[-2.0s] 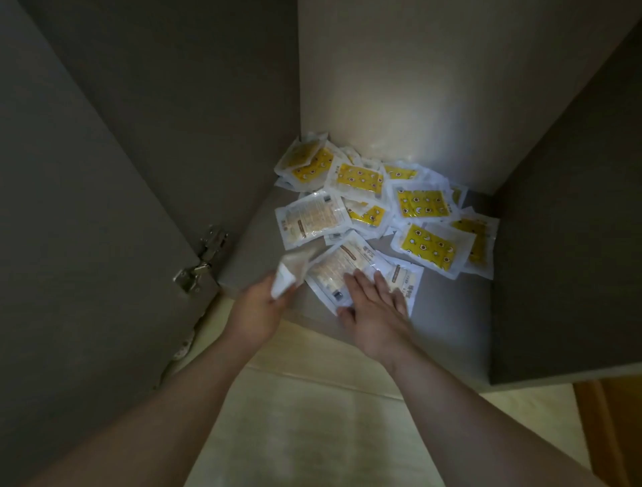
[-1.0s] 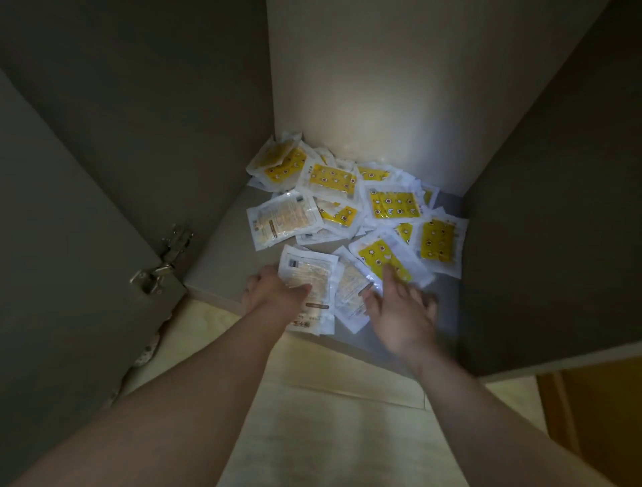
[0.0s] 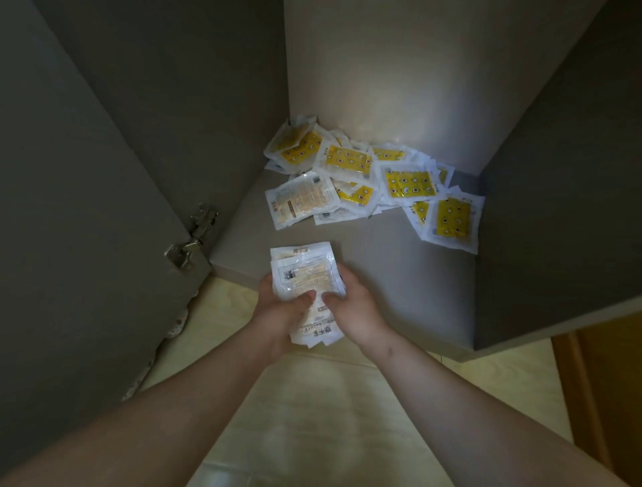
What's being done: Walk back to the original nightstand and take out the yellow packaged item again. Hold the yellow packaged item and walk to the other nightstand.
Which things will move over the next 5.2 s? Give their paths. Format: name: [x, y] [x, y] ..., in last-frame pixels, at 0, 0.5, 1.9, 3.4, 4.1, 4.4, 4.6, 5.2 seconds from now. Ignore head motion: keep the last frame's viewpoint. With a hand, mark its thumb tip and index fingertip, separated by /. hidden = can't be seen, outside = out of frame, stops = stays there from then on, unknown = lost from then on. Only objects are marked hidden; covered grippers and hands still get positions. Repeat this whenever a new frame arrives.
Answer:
left hand: [315, 294]/[298, 271] [313, 287]/[318, 268] unknown
right hand: [322, 294]/[313, 269] [312, 284]/[328, 261] unknown

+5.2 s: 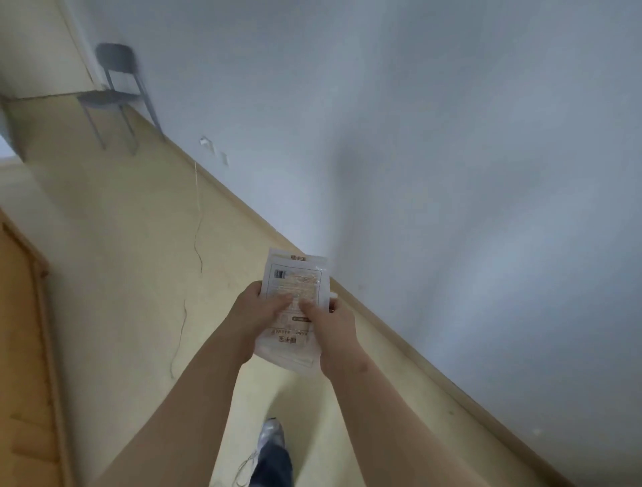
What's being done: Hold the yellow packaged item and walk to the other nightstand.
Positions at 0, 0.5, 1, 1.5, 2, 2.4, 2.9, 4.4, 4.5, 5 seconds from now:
stack of white and yellow packets: [294, 306] [233, 173] [200, 115] [138, 93] [72, 72] [13, 54] outside outside outside outside
left hand: [292, 292]/[287, 285] [218, 159]/[227, 160] [190, 109]/[189, 110] [120, 88]/[125, 84] [54, 67]/[56, 65] outside/[4, 48] outside outside outside outside
right hand: [299, 301]/[307, 298] [238, 165]/[240, 167] [198, 108]/[200, 109] [136, 86]/[140, 89] [75, 67]/[74, 67] [15, 51]/[15, 53] outside outside outside outside

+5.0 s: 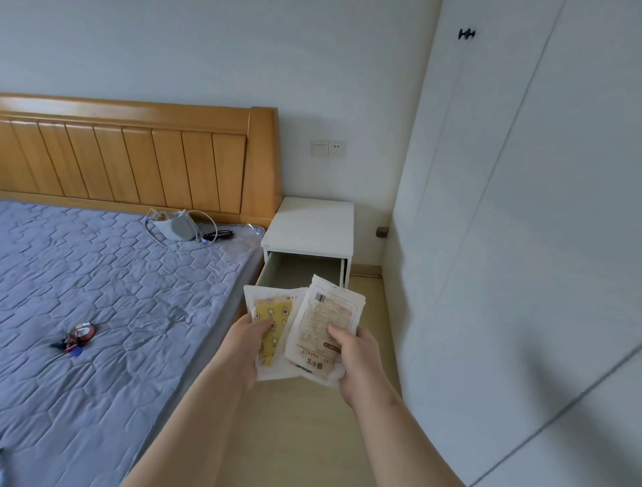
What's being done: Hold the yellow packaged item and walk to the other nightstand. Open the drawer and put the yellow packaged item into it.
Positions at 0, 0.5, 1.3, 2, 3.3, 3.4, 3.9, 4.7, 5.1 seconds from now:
stack of white and yellow packets: [306, 331] [301, 254] [320, 260] [316, 297] [314, 306] [314, 306] [312, 309] [309, 309] [306, 310]
left hand: [271, 316]/[275, 311] [270, 245]/[271, 243] [287, 257]/[287, 256] [299, 295]/[299, 291] [313, 295]/[315, 295] [308, 297]/[312, 295] [308, 303]/[310, 299] [306, 307]/[308, 300] [301, 310]/[305, 298]
right hand: [324, 327]/[325, 319] [317, 255]/[319, 254] [332, 258]/[335, 256] [321, 293]/[324, 291] [325, 299]/[324, 300] [324, 301]/[323, 298] [320, 304]/[320, 302] [313, 305]/[313, 300] [312, 307]/[312, 301]

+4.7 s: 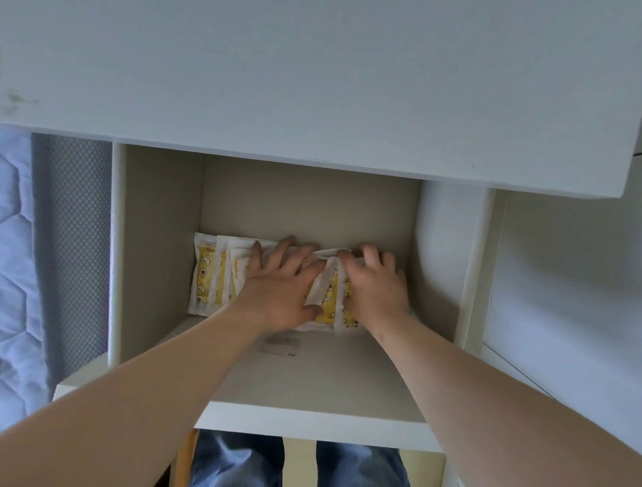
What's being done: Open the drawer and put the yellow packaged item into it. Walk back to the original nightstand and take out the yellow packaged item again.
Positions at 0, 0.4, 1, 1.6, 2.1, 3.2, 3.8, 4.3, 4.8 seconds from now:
stack of white and yellow packets: [329, 293] [319, 292] [251, 305] [251, 305] [251, 305] hidden hidden hidden hidden
left hand: [320, 301]/[325, 250] [307, 304]/[315, 244] [258, 304]/[248, 222] outside unknown
right hand: [341, 285]/[339, 248] [337, 290]/[338, 251] [296, 308]/[315, 240] outside unknown

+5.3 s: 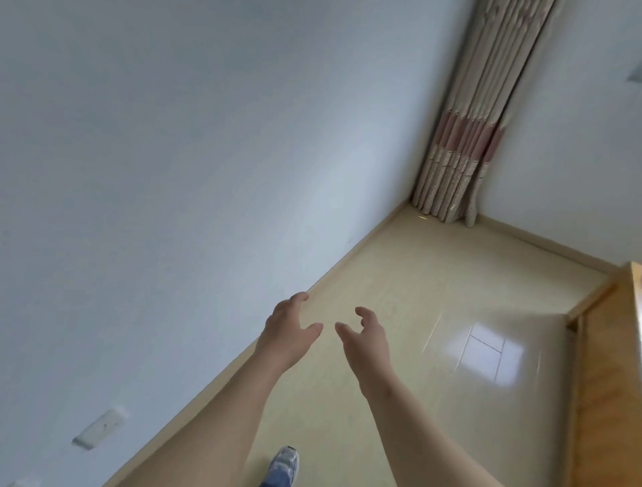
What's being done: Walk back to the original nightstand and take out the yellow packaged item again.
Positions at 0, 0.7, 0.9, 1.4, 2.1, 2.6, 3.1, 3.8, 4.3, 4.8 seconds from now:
left hand: [321, 316]/[309, 286] [429, 197]/[423, 185] [476, 175]/[471, 166] [531, 157]/[529, 151] [615, 147]/[616, 143] outside outside outside outside outside
right hand: [342, 317]/[357, 301] [443, 205]/[454, 206] [492, 182]/[500, 185] [543, 163]/[552, 168] [623, 153]/[631, 159] outside outside outside outside outside

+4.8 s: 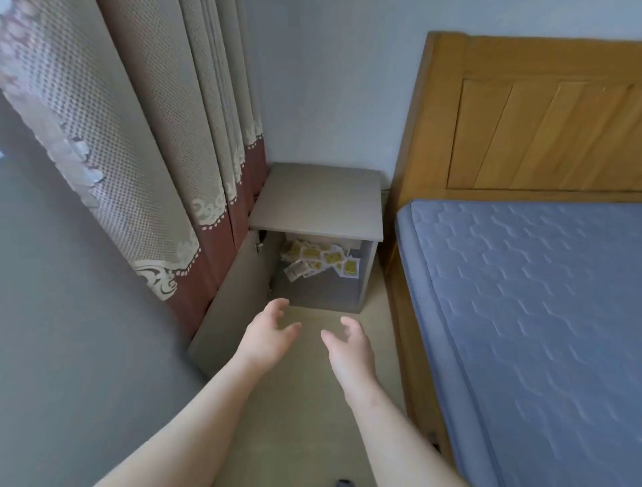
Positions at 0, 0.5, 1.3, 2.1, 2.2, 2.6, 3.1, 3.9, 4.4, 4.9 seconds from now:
white and yellow packet: [297, 270] [297, 270] [297, 268] [299, 276] [300, 279] [303, 295] [301, 288] [302, 285] [307, 290] [302, 296]
white and yellow packet: [333, 258] [333, 258] [333, 258] [329, 256] [327, 261] [310, 283] stops
white and yellow packet: [349, 267] [349, 267] [349, 267] [342, 263] [340, 266] [326, 285] [320, 286] [320, 286] [322, 307] [321, 319]
white and yellow packet: hidden hidden [331, 266] [331, 266] [331, 266] [331, 266] [337, 266] [328, 273] [333, 287] [331, 290]
white and yellow packet: hidden hidden [311, 265] [311, 265] [311, 265] [311, 265] [311, 265] [310, 266] [319, 279] [315, 286]
left hand: [298, 316]/[287, 293] [302, 244]/[295, 235] [301, 281]/[298, 268] [306, 279]/[304, 271] [309, 282]/[305, 273] [303, 307]/[306, 296] [300, 286]/[295, 284] [313, 288]/[306, 278] [312, 291]/[315, 290] [309, 295]/[292, 290]
right hand: [326, 323]/[341, 309] [314, 255]/[324, 249] [322, 283]/[325, 278] [329, 273]/[334, 262] [328, 277]/[332, 266] [315, 300]/[317, 289] [327, 276]/[335, 267] [310, 279]/[314, 268] [316, 297]/[322, 295] [319, 307]/[318, 298]

